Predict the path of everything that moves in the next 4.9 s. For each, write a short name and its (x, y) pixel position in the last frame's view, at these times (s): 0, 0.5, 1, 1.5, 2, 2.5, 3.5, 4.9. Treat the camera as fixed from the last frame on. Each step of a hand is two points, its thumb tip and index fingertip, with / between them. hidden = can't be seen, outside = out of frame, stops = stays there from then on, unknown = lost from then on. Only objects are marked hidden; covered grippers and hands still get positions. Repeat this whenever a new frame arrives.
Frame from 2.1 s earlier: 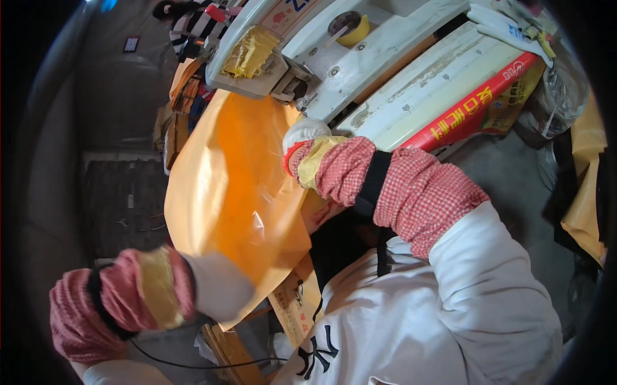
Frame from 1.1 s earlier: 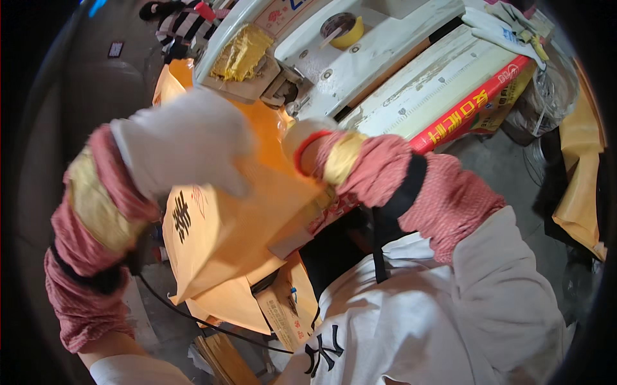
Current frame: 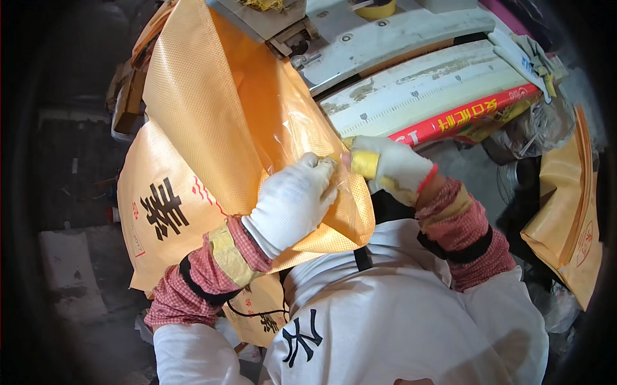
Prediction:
orange woven sack with plastic liner: (212, 159) (200, 164) (186, 123) (161, 155) (127, 222) (149, 328) (170, 329) (280, 289)
left hand: (334, 188)/(327, 171) (346, 233)/(343, 233) (296, 118)/(290, 114) (222, 204)/(213, 185) (131, 323)/(130, 313) (170, 376)/(156, 361) outside (214, 287)/(210, 283)
right hand: (343, 156)/(338, 162) (351, 159)/(349, 171) (300, 103)/(299, 114) (281, 102)/(279, 96) (189, 124)/(197, 116) (142, 167)/(92, 119) (124, 256)/(114, 260) (283, 268)/(273, 264)

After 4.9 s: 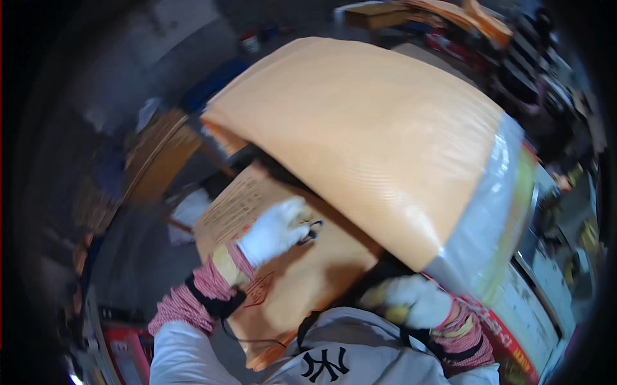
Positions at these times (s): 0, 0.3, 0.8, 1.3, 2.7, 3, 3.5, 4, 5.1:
orange woven sack with plastic liner: (362, 140) (392, 123) (379, 127) (379, 115) (332, 122) (450, 211) (455, 229) (447, 211) (464, 206)
left hand: (301, 231)/(297, 221) (479, 164)/(478, 158) (474, 98)/(479, 102) (491, 79)/(485, 81) unknown
right hand: (387, 312)/(378, 295) (430, 271)/(432, 259) (515, 144)/(521, 150) (476, 90)/(481, 101) (410, 177)/(404, 159) (459, 341)/(459, 330) (468, 360)/(479, 344) (501, 287)/(503, 281) (512, 252)/(515, 242)

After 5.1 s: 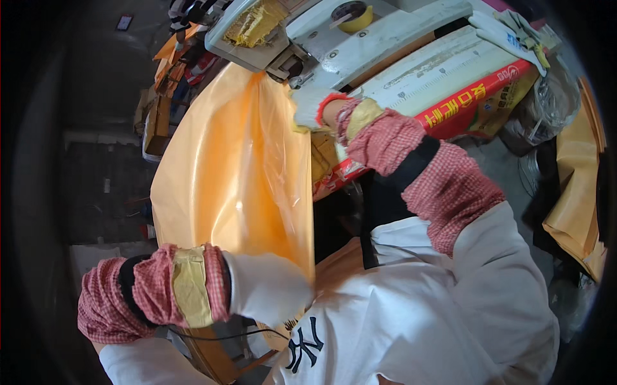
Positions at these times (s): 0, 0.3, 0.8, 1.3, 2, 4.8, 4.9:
orange woven sack with plastic liner: (236, 178) (246, 159) (227, 162) (228, 159) (210, 116) (283, 304) (281, 303)
left hand: (281, 311)/(276, 296) (315, 311)/(306, 299) (219, 296)/(214, 286) (296, 289)/(294, 274) (283, 121)/(283, 120) (351, 354)/(349, 360) (350, 354)/(349, 359)
right hand: (304, 118)/(304, 106) (289, 125)/(293, 121) (285, 139)/(289, 138) (294, 127)/(299, 123) (287, 101)/(283, 101) (314, 235)/(316, 230) (317, 233)/(319, 229)

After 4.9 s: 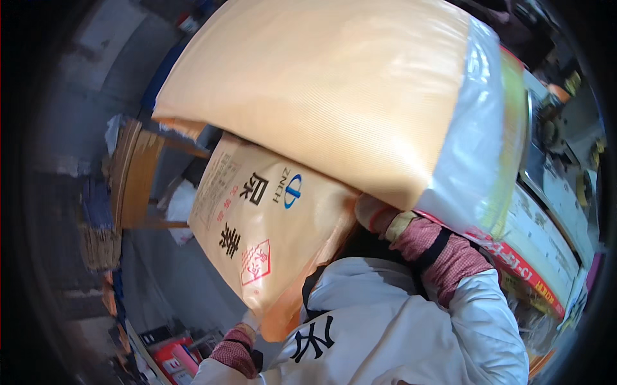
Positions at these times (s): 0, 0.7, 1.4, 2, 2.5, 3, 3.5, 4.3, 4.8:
orange woven sack with plastic liner: (262, 223) (282, 208) stops
orange woven sack with plastic liner: (328, 96) (312, 58) (310, 62) (375, 68) (372, 70) (341, 46) (255, 53) (376, 148) (378, 144)
left hand: (269, 315)/(260, 315) (458, 44)/(456, 40) outside outside outside unknown
right hand: (367, 205)/(371, 202) (487, 56)/(481, 52) (453, 6)/(454, 6) (458, 37)/(454, 32) (443, 84)/(444, 76) (414, 39)/(414, 40) (412, 2)/(416, 7) (502, 288)/(509, 269) (493, 286)/(497, 268)

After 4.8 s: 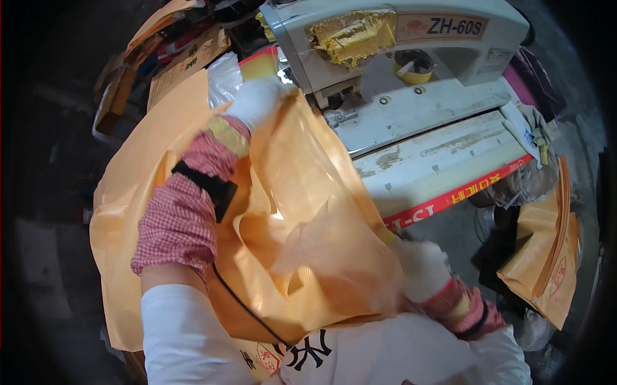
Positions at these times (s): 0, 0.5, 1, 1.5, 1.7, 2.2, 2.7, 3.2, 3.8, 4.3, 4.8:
orange woven sack with plastic liner: (251, 226) (242, 218) (275, 206) (282, 241) (252, 228) (294, 222) (291, 238) (295, 260) (230, 277) (252, 208) (249, 178)
left hand: (283, 96)/(288, 96) (252, 162)/(264, 152) (353, 322)/(344, 281) (388, 357)/(377, 319) (449, 330)/(399, 258) (396, 316)/(390, 302) (398, 274)/(393, 257) outside (360, 306)/(327, 278) (374, 371)/(354, 357) (364, 318)/(359, 308)
right hand: (395, 261)/(388, 243) (338, 143)/(322, 121) (340, 135)/(311, 111) (324, 135)/(312, 111) (327, 133)/(322, 116) (315, 135)/(316, 123) (316, 131)/(313, 120) (309, 161)/(306, 144) (295, 167)/(300, 162) (302, 162)/(308, 158) (310, 145)/(314, 140)

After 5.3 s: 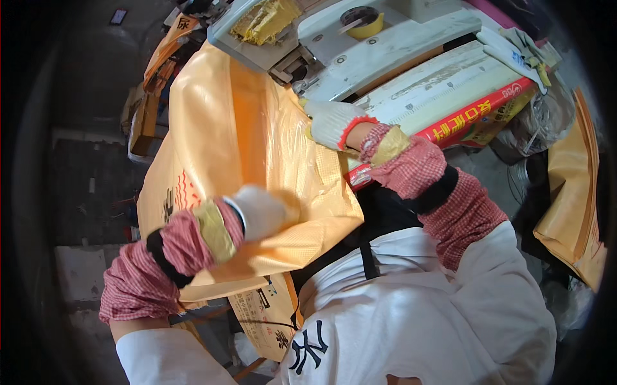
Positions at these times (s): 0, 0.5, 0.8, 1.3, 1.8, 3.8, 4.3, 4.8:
orange woven sack with plastic liner: (236, 168) (227, 180) (221, 185) (209, 145) (192, 166) (165, 299) (176, 361) (287, 320)
left hand: (277, 225)/(277, 220) (349, 221)/(350, 197) (330, 286)/(320, 272) (299, 139)/(298, 137) (247, 213)/(248, 205) (165, 380)/(159, 370) outside (365, 363)/(369, 360)
right hand: (313, 125)/(309, 113) (326, 158)/(328, 133) (348, 180)/(346, 173) (312, 114)/(310, 111) (290, 154)/(284, 146) (121, 154)/(126, 151) (147, 233)/(139, 234) (290, 248)/(291, 243)

